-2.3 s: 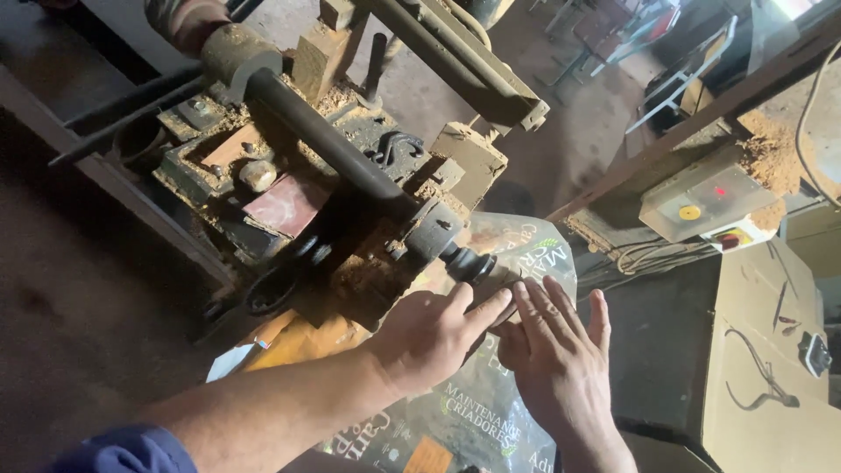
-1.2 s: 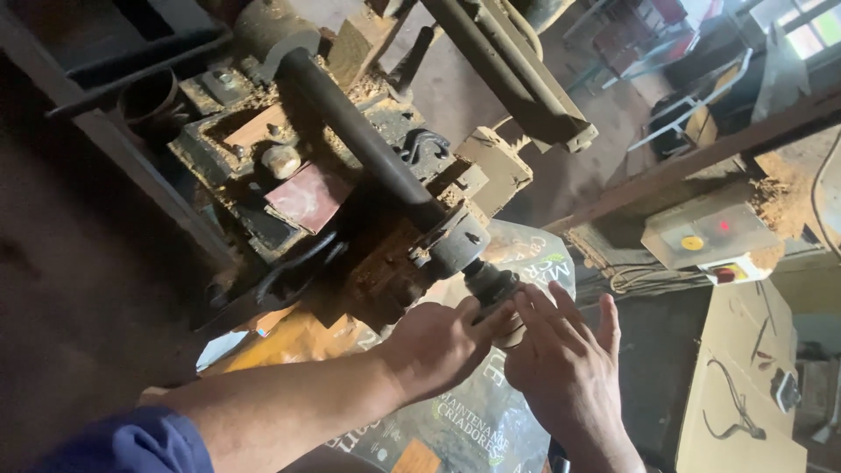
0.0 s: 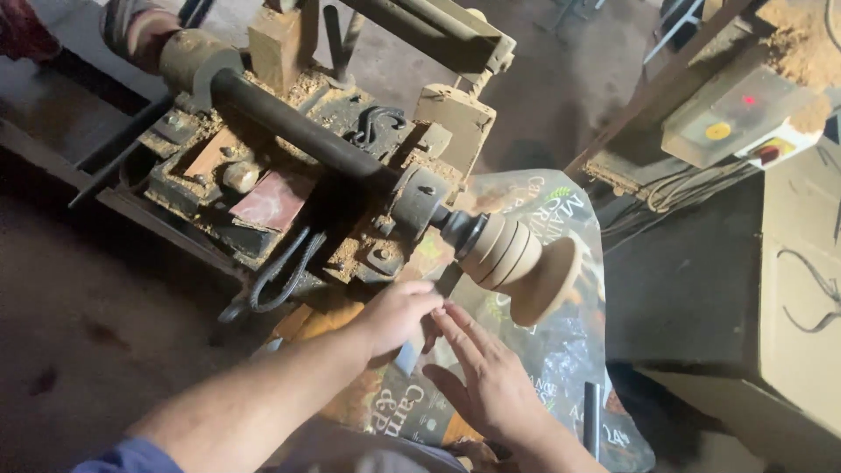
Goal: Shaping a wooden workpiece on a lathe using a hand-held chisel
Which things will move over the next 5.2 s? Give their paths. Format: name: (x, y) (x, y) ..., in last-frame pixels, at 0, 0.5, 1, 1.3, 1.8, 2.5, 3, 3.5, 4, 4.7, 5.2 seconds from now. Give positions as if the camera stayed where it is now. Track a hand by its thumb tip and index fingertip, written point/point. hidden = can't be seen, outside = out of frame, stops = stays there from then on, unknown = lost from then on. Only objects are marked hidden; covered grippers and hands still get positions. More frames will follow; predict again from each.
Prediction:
dark flat sanding strip with blue-grey end: (427, 319) (443, 313) (450, 325) (458, 327) (454, 332) (466, 331) (481, 328) (488, 322) (479, 341) (484, 341) (508, 351)
left hand: (439, 295)/(438, 284) (463, 285)/(448, 278) (466, 301)/(454, 311) (474, 296)/(470, 304) (468, 306)/(455, 316) (467, 309)/(477, 320) (489, 310)/(495, 328) (500, 315)/(479, 330) (491, 329)/(474, 336) (493, 333)/(482, 346) (513, 363)/(504, 363)
right hand: (427, 370)/(437, 312) (444, 357)/(455, 308) (453, 358)/(463, 322) (463, 350)/(473, 324) (454, 366)/(463, 329) (476, 372)/(476, 337) (482, 389)/(484, 347) (492, 379)/(474, 351) (447, 397)/(469, 385) (449, 388)/(486, 394) (484, 384)/(509, 395)

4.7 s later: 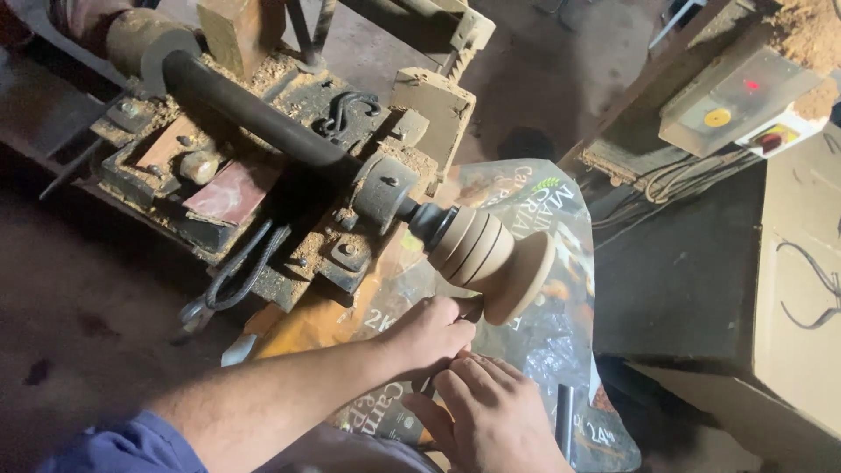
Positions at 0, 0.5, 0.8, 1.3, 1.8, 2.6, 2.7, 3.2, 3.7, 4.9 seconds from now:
dark flat sanding strip with blue-grey end: (451, 342) (473, 354) (474, 346) (457, 341) (455, 338) (488, 411) (513, 418) (527, 390) (529, 389) (512, 367)
left hand: (466, 332)/(453, 347) (481, 365)/(473, 365) (482, 353)/(470, 367) (467, 330)/(449, 342) (467, 329)/(447, 335) (491, 400)/(519, 410) (513, 404)/(538, 421) (493, 415)/(499, 425) (482, 430)/(487, 431) (472, 441)/(488, 442)
right hand: (404, 394)/(445, 400) (440, 391)/(468, 403) (442, 394)/(461, 399) (422, 388)/(455, 400) (416, 385)/(446, 397) (502, 403)/(497, 355) (531, 396)/(517, 366) (528, 358)/(520, 322) (531, 367)/(511, 344) (518, 351)/(505, 309)

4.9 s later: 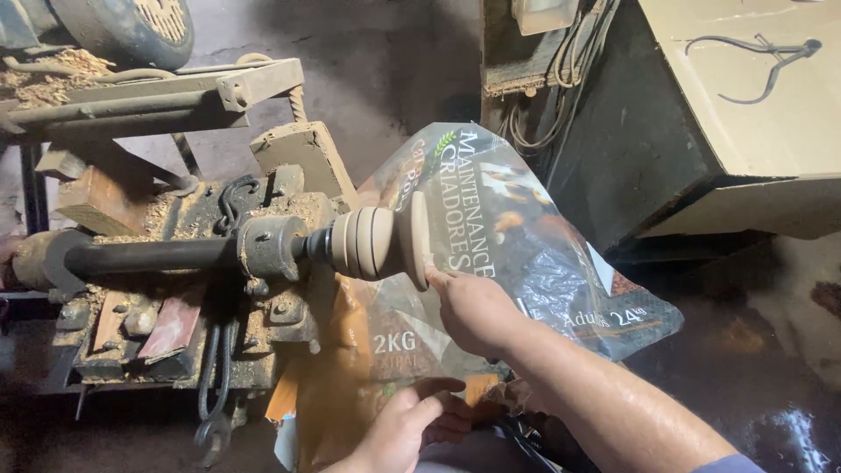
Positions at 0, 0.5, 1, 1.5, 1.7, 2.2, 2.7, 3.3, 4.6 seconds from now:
left hand: (451, 398)/(469, 390) (447, 401)/(462, 391) (448, 407)/(468, 409) (450, 405)/(470, 404) (448, 406)/(469, 402) (452, 406)/(472, 405) (443, 406)/(460, 399) (443, 409)/(461, 412) (436, 410)/(454, 404)
right hand: (454, 300)/(428, 273) (446, 295)/(448, 302) (448, 296)/(442, 300) (449, 296)/(430, 291) (455, 303)/(429, 282) (447, 298)/(438, 300) (451, 302)/(432, 293) (451, 298)/(436, 298) (438, 293)/(451, 304)

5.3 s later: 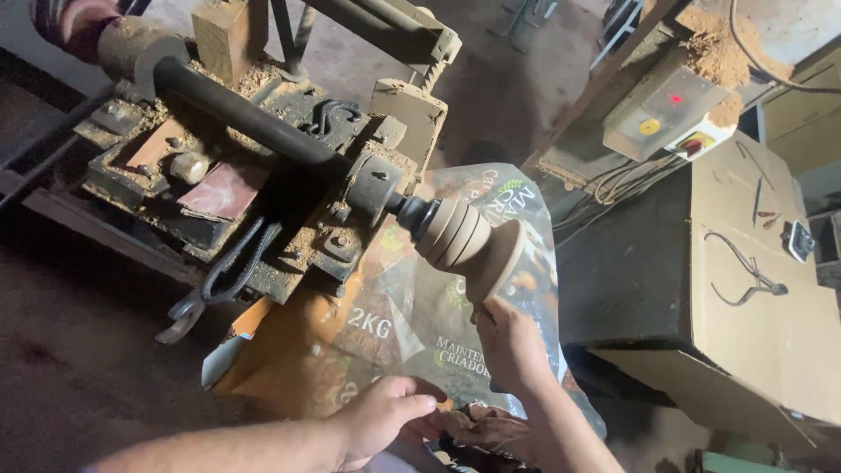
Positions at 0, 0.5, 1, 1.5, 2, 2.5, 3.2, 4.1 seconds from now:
dark flat sanding strip with blue-grey end: (491, 352) (489, 347) (480, 357) (471, 360) (462, 355) (433, 335) (441, 336) (447, 334)
left hand: (435, 402)/(446, 412) (429, 399)/(442, 410) (446, 330)/(457, 342) (470, 321)/(465, 314) (466, 310)/(477, 317) (451, 303)/(450, 330) (461, 315)/(449, 327) (472, 317)/(472, 334)
right hand: (481, 316)/(489, 329) (481, 317)/(480, 329) (473, 346)/(456, 324) (460, 340)/(443, 346) (449, 329)/(432, 327) (434, 345)/(425, 352) (446, 344)/(441, 354) (452, 350)/(444, 338)

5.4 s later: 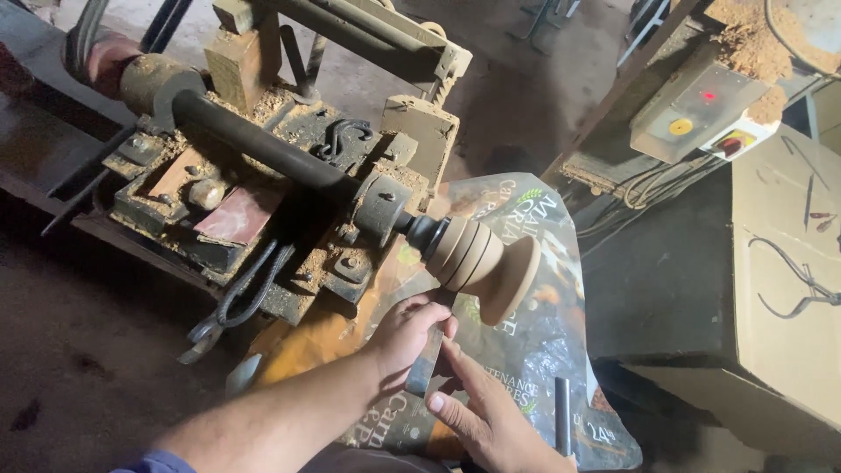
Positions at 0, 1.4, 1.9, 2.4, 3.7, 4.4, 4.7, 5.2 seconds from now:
dark flat sanding strip with blue-grey end: (431, 344) (405, 334) (401, 329) (402, 330) (414, 338) (421, 341) (423, 340) (445, 348)
left hand: (447, 310)/(444, 338) (412, 316)/(416, 329) (413, 308)/(414, 322) (414, 305)/(415, 317) (419, 317)/(423, 326) (438, 323)/(432, 329) (437, 321)/(429, 325) (471, 313)/(462, 342)
right hand: (430, 392)/(439, 336) (406, 407)/(414, 333) (403, 404)/(416, 329) (401, 404)/(416, 327) (410, 406)/(425, 335) (421, 392)/(432, 337) (423, 393)/(432, 337) (458, 374)/(464, 351)

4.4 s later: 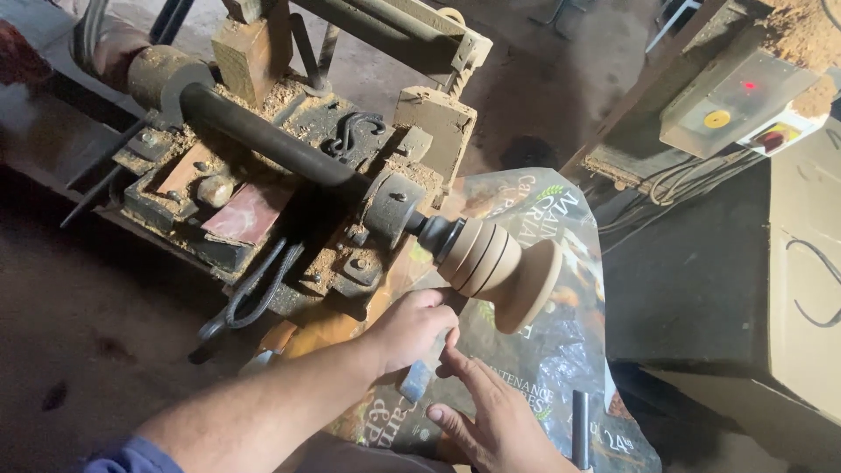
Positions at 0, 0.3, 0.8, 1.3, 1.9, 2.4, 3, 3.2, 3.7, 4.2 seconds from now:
dark flat sanding strip with blue-grey end: (431, 351) (433, 351) (456, 360) (475, 377) (476, 375) (486, 379) (477, 387) (489, 402) (514, 404) (528, 405)
left hand: (449, 334)/(442, 340) (449, 330)/(440, 335) (485, 324)/(475, 355) (494, 352)/(485, 364) (486, 350)/(467, 357) (505, 355)/(493, 373) (474, 354)/(486, 349) (492, 368)/(499, 346) (526, 347)/(560, 359) (529, 361)/(556, 367)
right hand: (429, 406)/(443, 346) (432, 409)/(442, 346) (469, 389)/(476, 364) (476, 396)/(483, 399) (466, 417)/(477, 404) (483, 401)/(487, 399) (513, 371)/(521, 402) (521, 368)/(526, 379) (532, 367)/(534, 321) (533, 374)/(532, 322)

